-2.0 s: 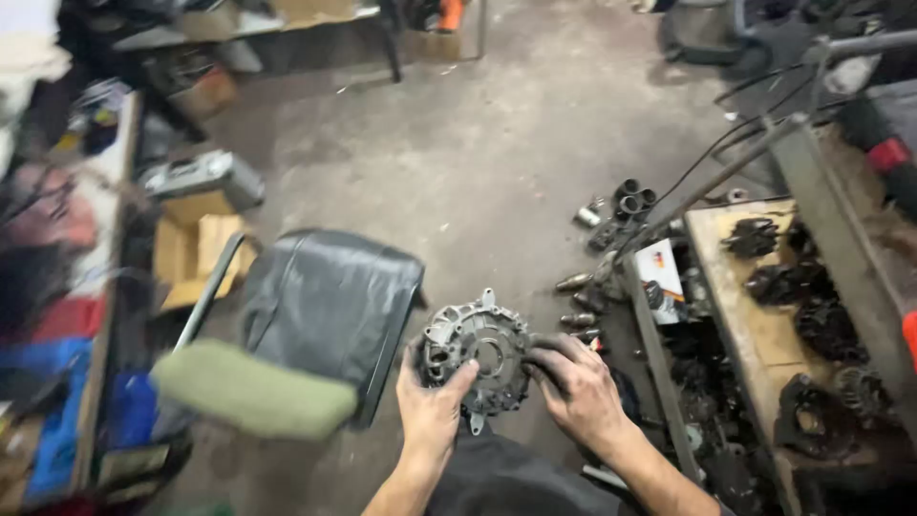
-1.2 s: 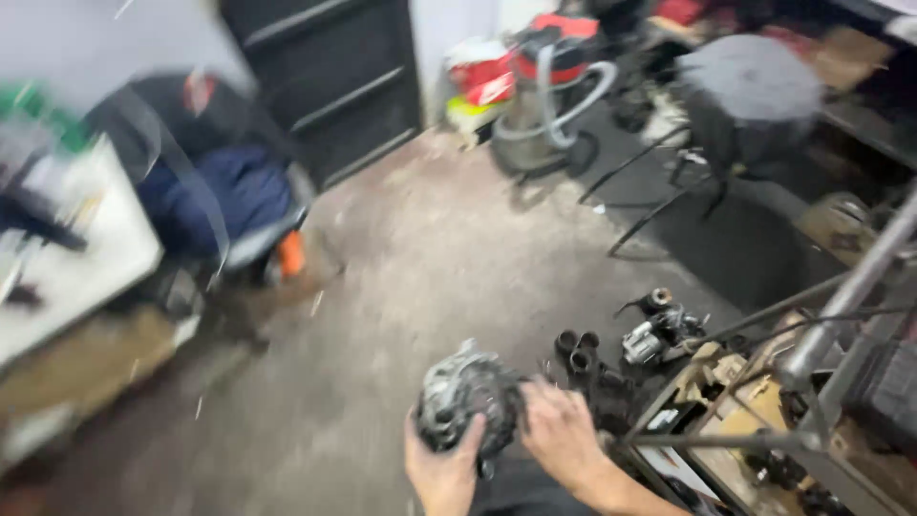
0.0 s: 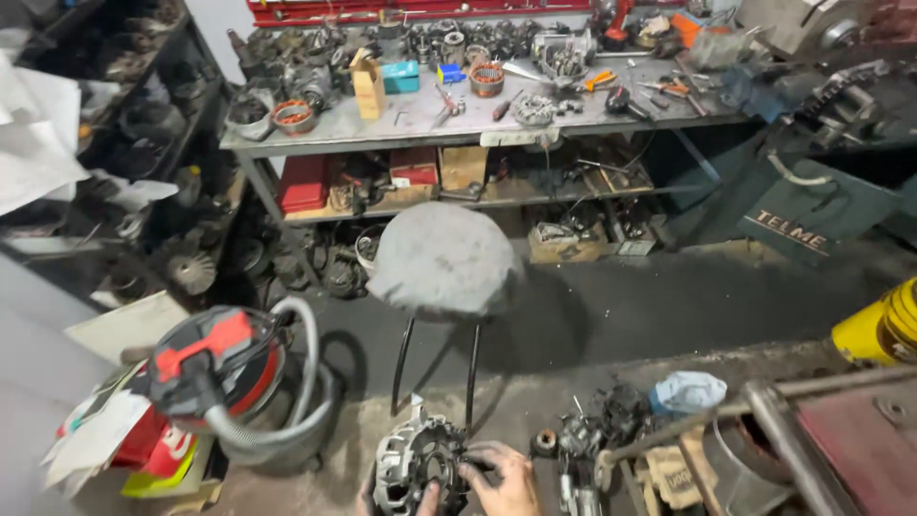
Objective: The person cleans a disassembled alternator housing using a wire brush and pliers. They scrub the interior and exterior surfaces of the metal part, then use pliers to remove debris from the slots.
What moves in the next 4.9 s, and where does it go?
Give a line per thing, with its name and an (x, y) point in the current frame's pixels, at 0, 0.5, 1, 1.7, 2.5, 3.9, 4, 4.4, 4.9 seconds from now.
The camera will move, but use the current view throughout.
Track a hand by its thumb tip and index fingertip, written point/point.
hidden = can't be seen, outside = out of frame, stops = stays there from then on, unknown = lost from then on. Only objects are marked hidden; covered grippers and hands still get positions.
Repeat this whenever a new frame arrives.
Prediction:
grey alternator housing with black rectifier: (421, 467) (474, 317) (541, 231) (580, 182) (553, 156) (541, 149) (547, 153) (545, 152) (537, 154)
left hand: (432, 484)/(379, 459) (478, 324)/(444, 303) (549, 236)/(526, 218) (561, 178)/(555, 177) (524, 147)/(530, 155) (519, 136)/(528, 146) (525, 138)/(528, 150) (537, 129)/(536, 129) (526, 134)/(525, 134)
right hand: (461, 469)/(467, 449) (507, 323)/(512, 319) (567, 241)/(571, 238) (602, 184)/(604, 183) (578, 151)/(579, 151) (561, 140)/(560, 140) (562, 143)/(553, 151) (563, 157)/(552, 165) (555, 161)/(544, 166)

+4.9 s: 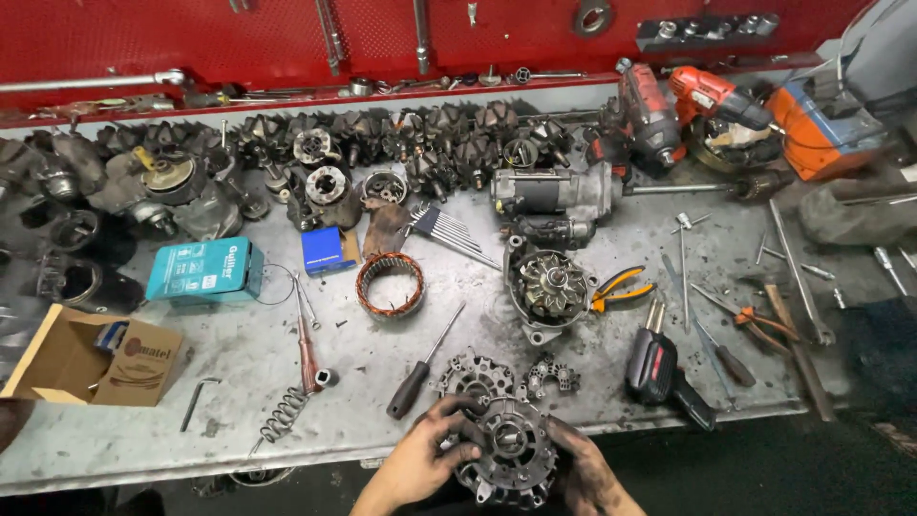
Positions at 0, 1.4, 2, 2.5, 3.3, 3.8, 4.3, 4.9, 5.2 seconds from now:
grey alternator housing with black rectifier: (509, 451) hidden (529, 487) (574, 472) (569, 449) (515, 443) (489, 439) (489, 438) (481, 434)
thin hacksaw blade: (693, 321) (693, 321) (693, 321) (682, 355) (708, 426) (589, 448) (549, 442) (549, 438) (569, 428)
small dark-handled screwdriver: (728, 358) (742, 358) (720, 323) (731, 337) (755, 369) stops
right hand: (552, 430)/(529, 419) (734, 362)/(741, 357) (700, 340)/(704, 331) (676, 348)/(695, 343) (698, 434)/(683, 392) (595, 463)/(585, 437) (554, 453)/(573, 444) (556, 442)/(581, 442) (567, 437)/(587, 432)

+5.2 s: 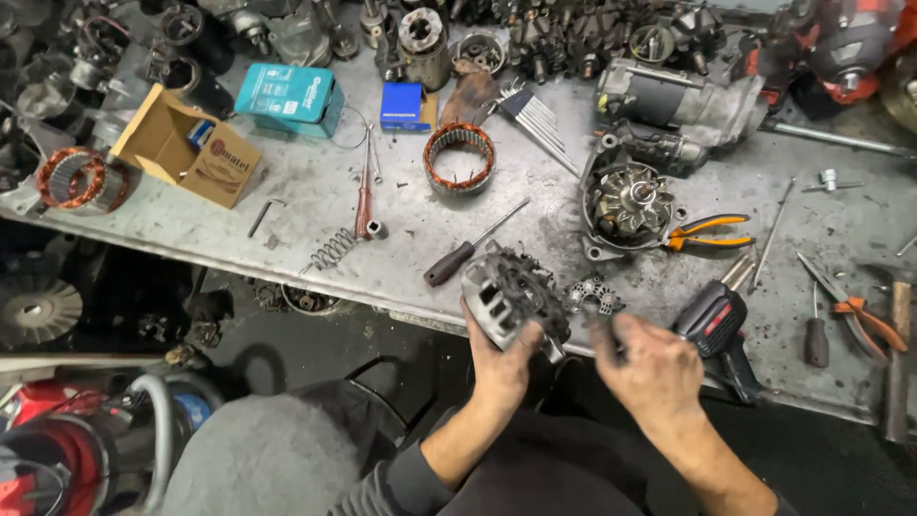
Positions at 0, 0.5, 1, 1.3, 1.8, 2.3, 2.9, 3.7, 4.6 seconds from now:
grey alternator housing with black rectifier: (514, 298) (532, 302) (531, 298) (525, 292) (517, 294) (513, 297) (516, 299) (510, 299) (531, 320)
thin hacksaw blade: (599, 324) (593, 327) (591, 321) (585, 316) (599, 316) (612, 316) (589, 342) (580, 347) (616, 343)
left hand: (544, 327)/(479, 280) (514, 296)/(496, 264) (529, 301)/(504, 269) (541, 312)/(514, 280) (563, 359)/(506, 310) (564, 356)/(509, 341) (560, 362)/(534, 330) (553, 358)/(495, 334) (517, 325)/(505, 289)
right hand: (595, 327)/(615, 330) (588, 327)/(602, 323) (587, 316)/(614, 332) (594, 320)/(619, 329) (600, 332)/(617, 338) (596, 342)/(615, 352) (589, 346)/(607, 351) (588, 348)/(603, 351) (616, 337)/(638, 343)

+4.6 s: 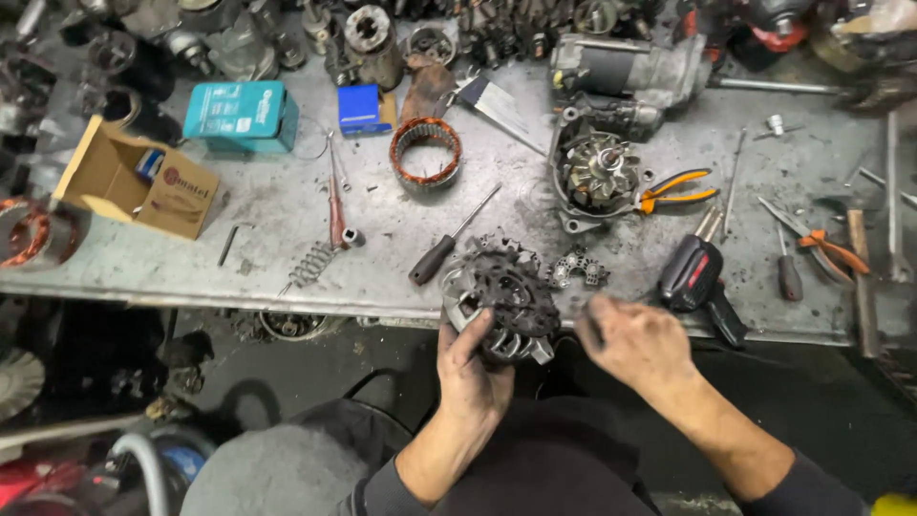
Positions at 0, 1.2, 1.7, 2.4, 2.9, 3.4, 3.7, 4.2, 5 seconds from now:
grey alternator housing with black rectifier: (502, 305) (514, 317) (524, 317) (540, 336) (544, 339) (553, 336) (551, 345) (552, 345) (555, 316)
thin hacksaw blade: (580, 312) (603, 327) (647, 331) (642, 328) (661, 345) (688, 357) (648, 328) (646, 334) (631, 332)
left hand: (487, 313)/(472, 280) (478, 311)/(504, 300) (487, 317)/(506, 302) (503, 330)/(510, 310) (505, 331)/(511, 310) (520, 335)/(519, 313) (522, 340)/(520, 315) (527, 341)/(521, 317) (517, 326)/(547, 308)
right hand: (587, 309)/(608, 311) (605, 315)/(623, 319) (604, 315)/(628, 326) (634, 316)/(659, 329) (633, 333)/(660, 342) (632, 334)/(656, 343) (637, 323)/(663, 336) (637, 338)/(664, 348) (608, 337)/(601, 333)

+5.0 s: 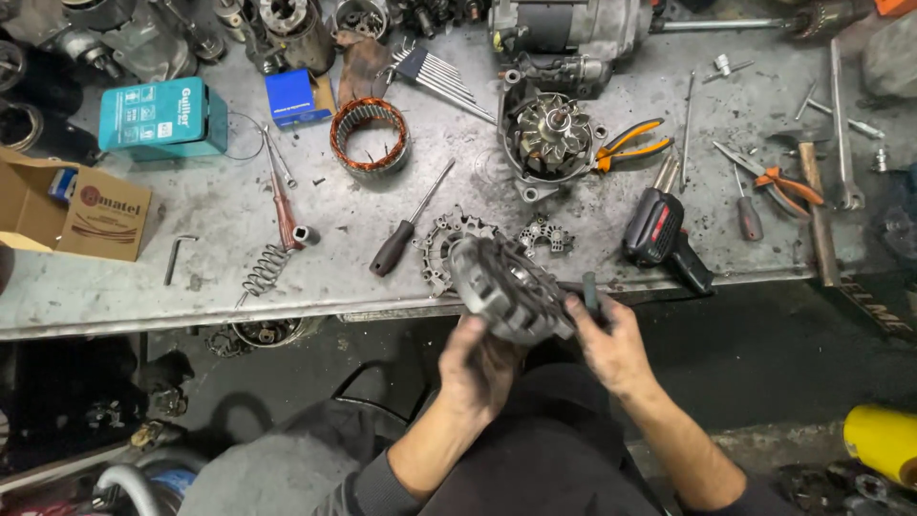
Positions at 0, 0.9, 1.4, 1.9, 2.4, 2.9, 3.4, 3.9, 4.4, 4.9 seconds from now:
grey alternator housing with black rectifier: (512, 292) (511, 301) (515, 297) (515, 291) (492, 291) (487, 294) (481, 307) (509, 334) (489, 307) (491, 303)
thin hacksaw blade: (590, 297) (627, 302) (636, 304) (645, 313) (624, 313) (638, 315) (668, 326) (678, 352) (577, 332) (562, 333)
left hand: (469, 311)/(500, 287) (502, 302)/(516, 294) (513, 314)/(521, 293) (535, 331)/(525, 295) (550, 342)/(532, 308) (549, 343)/(532, 314) (544, 349)/(524, 317) (544, 361)/(545, 321) (558, 359)/(545, 335) (557, 361)/(547, 339)
right hand: (569, 305)/(563, 302) (569, 301)/(583, 297) (580, 297)/(598, 299) (588, 305)/(603, 300) (581, 310)/(602, 312) (580, 308)/(605, 324) (586, 323)/(605, 323) (600, 337)/(613, 329) (575, 338)/(584, 347) (566, 343)/(566, 347)

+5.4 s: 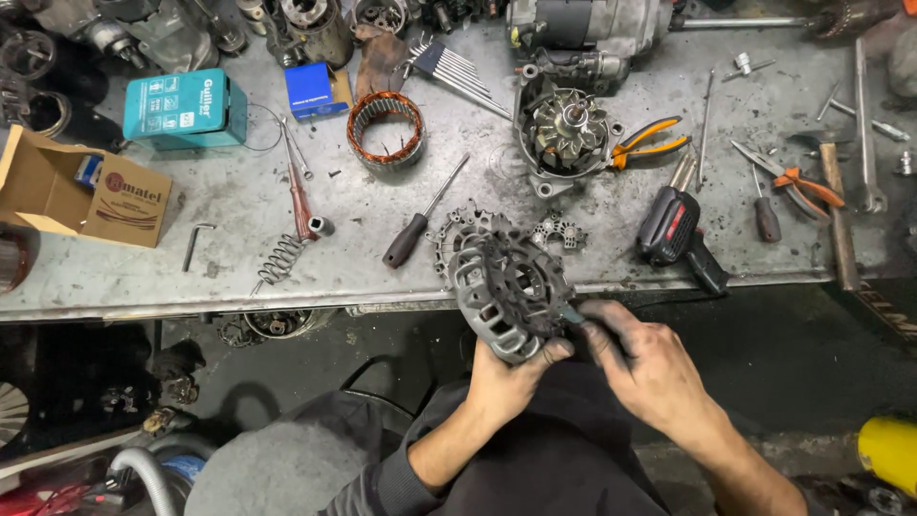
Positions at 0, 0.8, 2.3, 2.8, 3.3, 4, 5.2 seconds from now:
grey alternator housing with black rectifier: (510, 291) (504, 285) (584, 427) (582, 424) (580, 410) (568, 322) (582, 338)
thin hacksaw blade: (576, 318) (689, 340) (670, 355) (730, 339) (648, 338) (627, 353) (654, 269)
left hand: (565, 350)/(555, 323) (545, 327)/(530, 303) (549, 332)/(573, 376) (548, 328)/(573, 364) (554, 342)/(572, 359) (558, 346)/(554, 309) (550, 377)/(558, 311)
right hand: (587, 331)/(585, 317) (659, 338)/(645, 329) (599, 382)/(614, 364) (607, 365)/(630, 359) (639, 351)/(649, 332) (636, 348)/(648, 334) (615, 305)/(620, 271)

